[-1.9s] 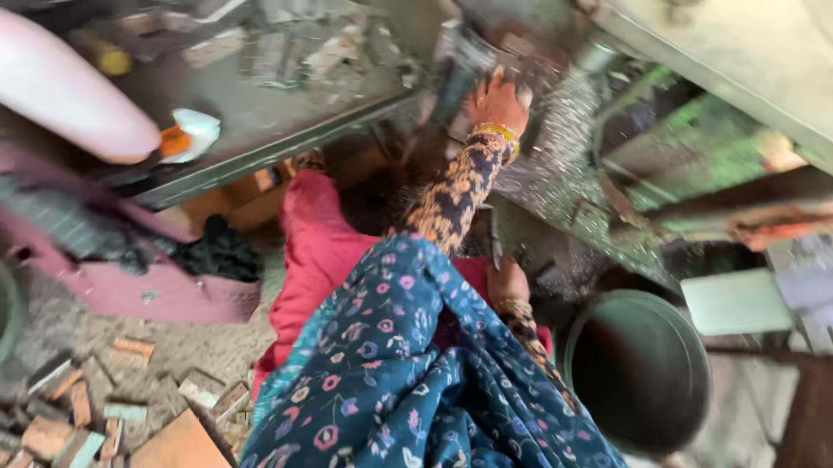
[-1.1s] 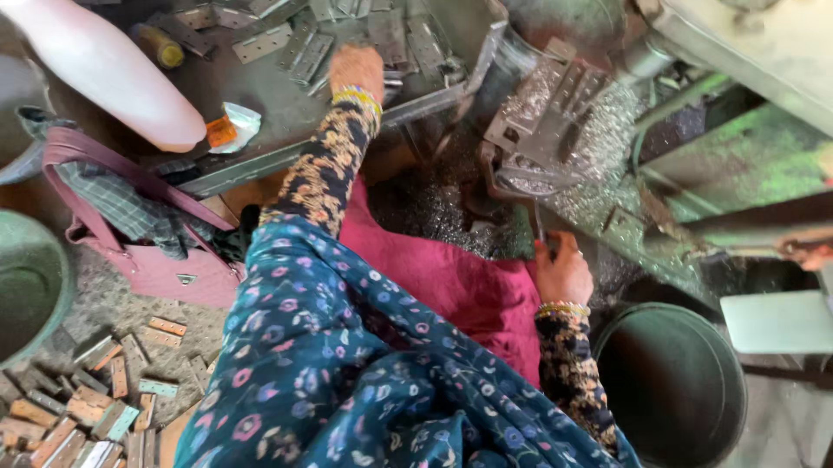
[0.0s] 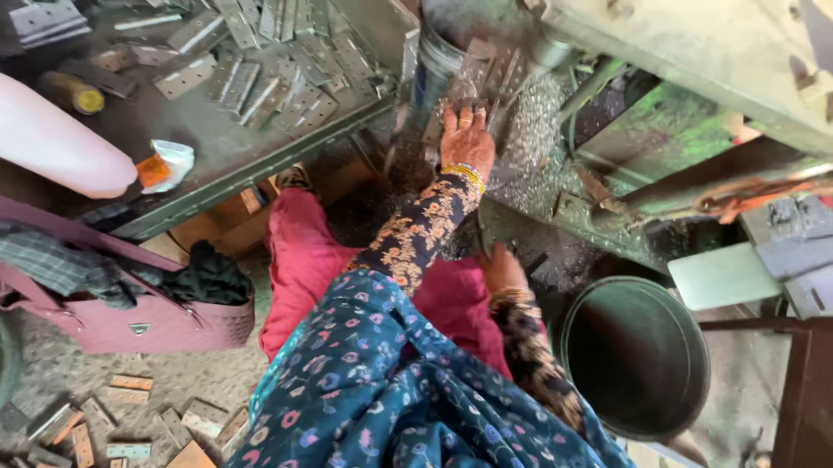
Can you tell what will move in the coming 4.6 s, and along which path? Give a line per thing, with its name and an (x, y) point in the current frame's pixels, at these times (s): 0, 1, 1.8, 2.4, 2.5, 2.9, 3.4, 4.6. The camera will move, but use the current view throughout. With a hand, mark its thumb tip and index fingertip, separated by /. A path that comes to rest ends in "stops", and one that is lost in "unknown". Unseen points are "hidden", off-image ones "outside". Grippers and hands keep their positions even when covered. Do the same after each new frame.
bent metal lever handle: (480, 234) (481, 239) (493, 216) (488, 233) (479, 242) (482, 240) (481, 244) (484, 226)
steel hinge with holes: (482, 107) (503, 80) (516, 92) (488, 112) (490, 110) (491, 100) (487, 84) (503, 79)
left hand: (488, 137)/(483, 133) (491, 111)/(488, 96) (499, 133)/(506, 123) (484, 150)/(476, 146) (488, 137)/(481, 128) (488, 132)/(481, 122) (500, 107)/(495, 95) (330, 112)/(316, 94)
right hand: (478, 249)/(492, 253) (477, 253)/(491, 255) (492, 222)/(505, 217) (475, 245)/(492, 244) (476, 247)/(493, 244) (480, 248)/(494, 251) (477, 249)/(488, 251) (479, 249)/(496, 252)

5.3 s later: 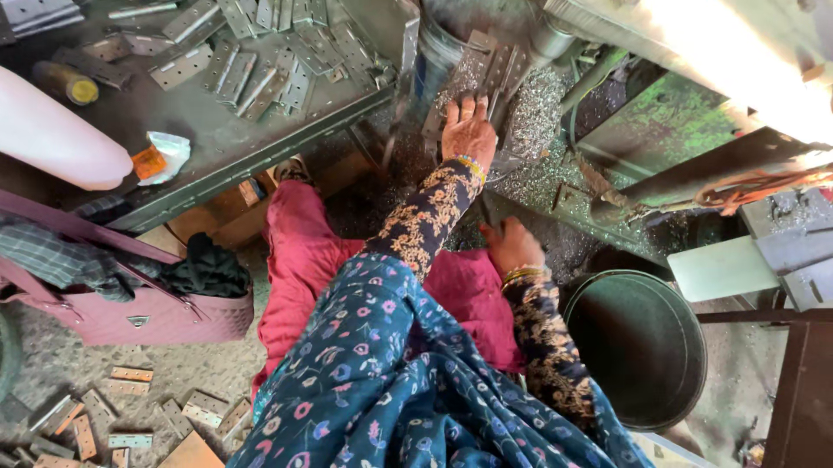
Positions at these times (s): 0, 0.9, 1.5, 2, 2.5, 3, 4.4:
bent metal lever handle: (485, 212) (483, 229) (479, 234) (486, 211) (486, 213) (485, 210) (494, 211)
steel hinge with holes: (484, 104) (500, 79) (501, 76) (496, 117) (485, 117) (490, 94) (504, 69)
left hand: (482, 142)/(478, 137) (487, 116)/(483, 112) (489, 105)/(487, 93) (491, 141)/(499, 128) (485, 139)/(480, 127) (487, 118)/(485, 102) (359, 73)/(331, 52)
right hand: (479, 238)/(496, 242) (479, 247)/(491, 249) (473, 248)/(491, 248) (497, 213)/(510, 208) (477, 231)/(496, 225) (474, 240)/(490, 246) (515, 208)/(533, 199)

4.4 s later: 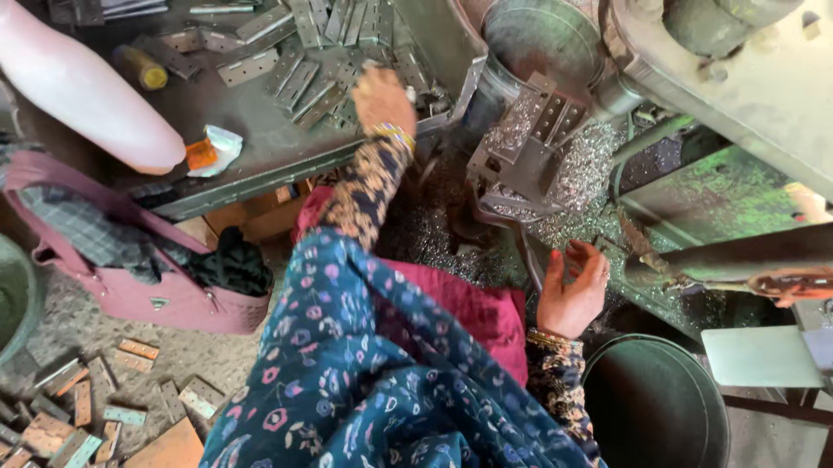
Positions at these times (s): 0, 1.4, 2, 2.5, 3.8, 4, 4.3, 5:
bent metal lever handle: (527, 254) (520, 251) (509, 260) (510, 258) (516, 251) (522, 252) (527, 257) (504, 267)
steel hinge with holes: (349, 110) (508, 150) (534, 145) (539, 133) (550, 129) (514, 174) (558, 146) (534, 146)
left hand: (413, 94)/(390, 71) (505, 141)/(509, 130) (528, 172)/(524, 161) (526, 162)/(526, 153) (541, 158)/(537, 145) (527, 190)/(533, 174) (548, 163)/(545, 155) (531, 169)/(526, 161)
right hand: (551, 255)/(571, 248) (514, 265)/(537, 257) (499, 276)/(517, 279) (498, 277)/(515, 283) (524, 268)/(544, 262) (541, 248)/(558, 244) (520, 261)/(534, 259) (502, 284)/(519, 282)

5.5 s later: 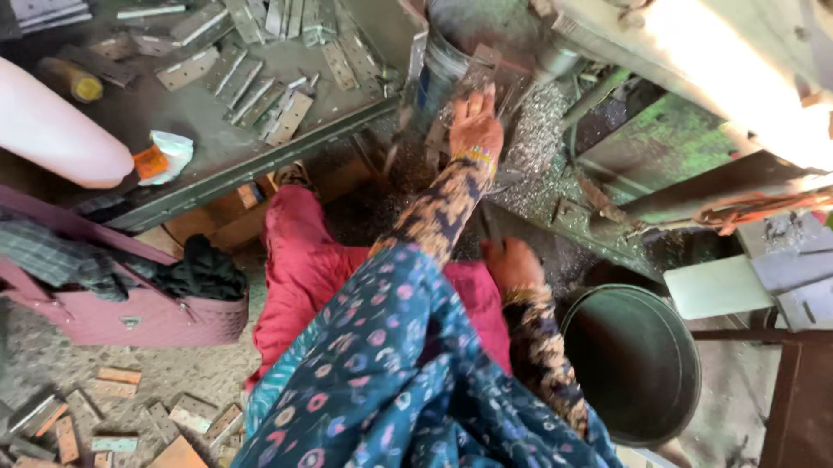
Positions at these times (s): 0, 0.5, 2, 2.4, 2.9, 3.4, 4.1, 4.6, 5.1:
bent metal lever handle: (485, 224) (483, 241) (487, 220) (483, 220) (483, 221) (477, 228) (484, 223) (479, 238) (477, 247)
steel hinge with holes: (495, 96) (507, 89) (509, 81) (509, 81) (509, 81) (509, 81) hidden hidden hidden
steel hinge with holes: (340, 65) (340, 65) (335, 70) (418, 91) (485, 119) (485, 118) (491, 101) (497, 90) (500, 82)
left hand: (492, 124)/(488, 106) (494, 123)/(489, 113) (330, 80)/(328, 68) (411, 106)/(420, 94) (484, 150)/(476, 139) (485, 147)/(481, 137) (486, 137)/(483, 132) (496, 121)/(491, 117) (490, 116)/(488, 103)
right hand: (477, 258)/(494, 258) (474, 256)/(492, 254) (500, 227)/(508, 227) (491, 232)/(503, 231) (478, 239)/(497, 238) (474, 247)/(491, 257) (474, 251)/(488, 257) (473, 254)/(489, 261) (475, 260)/(490, 260)

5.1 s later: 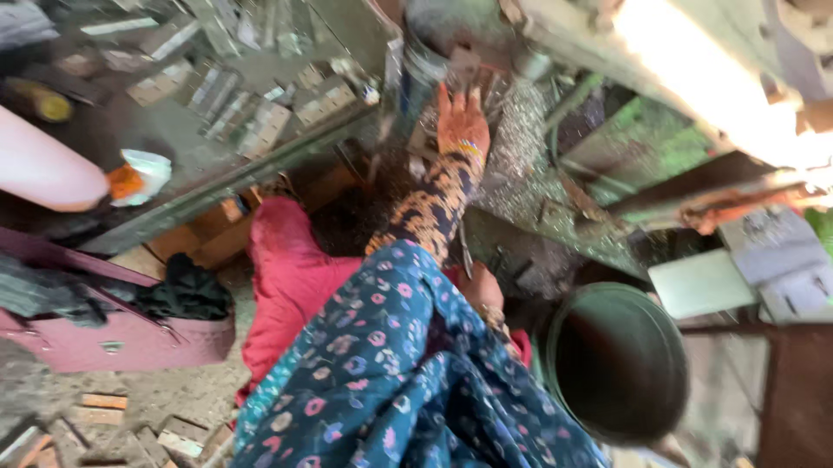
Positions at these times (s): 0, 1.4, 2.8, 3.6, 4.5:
bent metal lever handle: (465, 250) (466, 239) (470, 228) (476, 232) (471, 221)
steel hinge with holes: (479, 86) (468, 120) (477, 96) (485, 92) (485, 92)
steel hinge with holes: (325, 100) (325, 100) (325, 100) (325, 100) (465, 136)
left hand: (471, 119)/(469, 106) (471, 145)/(465, 134) (474, 126)/(469, 119) (321, 111)/(306, 89) (466, 158)/(463, 150)
right hand: (463, 263)/(478, 262) (463, 254)/(481, 259) (464, 257)/(477, 265) (496, 227)/(508, 226) (467, 238)/(487, 233)

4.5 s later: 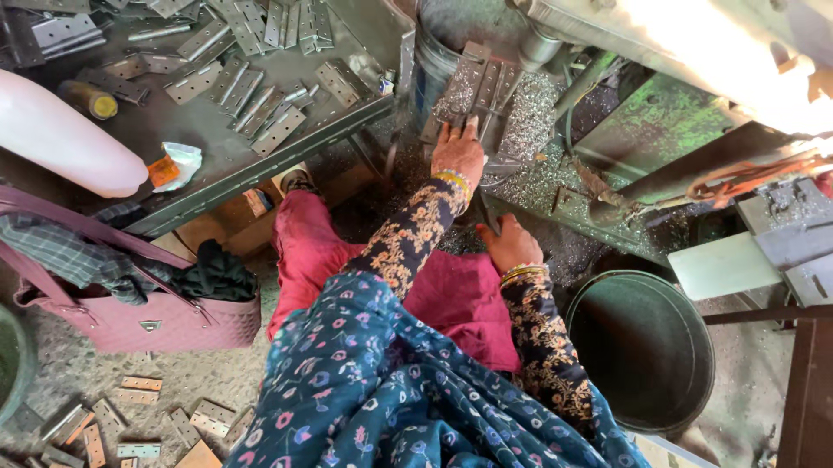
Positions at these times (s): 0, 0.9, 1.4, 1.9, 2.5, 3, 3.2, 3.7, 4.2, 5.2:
bent metal lever handle: (487, 212) (487, 223) (484, 230) (490, 222) (483, 215) (485, 221) (485, 235) (480, 236) (486, 226) (492, 221)
steel hinge with holes: (479, 126) (488, 89) (493, 85) (481, 124) (478, 126) (489, 111) (485, 115) (482, 104) (490, 90) (496, 86)
left hand: (481, 150)/(479, 143) (487, 116)/(482, 102) (490, 107)/(487, 92) (477, 139)/(482, 122) (486, 151)/(482, 145) (487, 147)/(480, 140) (487, 132)/(481, 114) (484, 141)/(481, 137) (486, 132)/(483, 129) (385, 84)/(372, 68)
right hand: (483, 228)/(503, 223) (480, 250)/(494, 254) (482, 252)/(499, 257) (505, 211)/(522, 205) (485, 225)/(499, 224) (479, 240)/(497, 237) (479, 249)/(494, 250) (480, 249)/(493, 247) (481, 248)/(495, 255) (510, 223)/(524, 214)

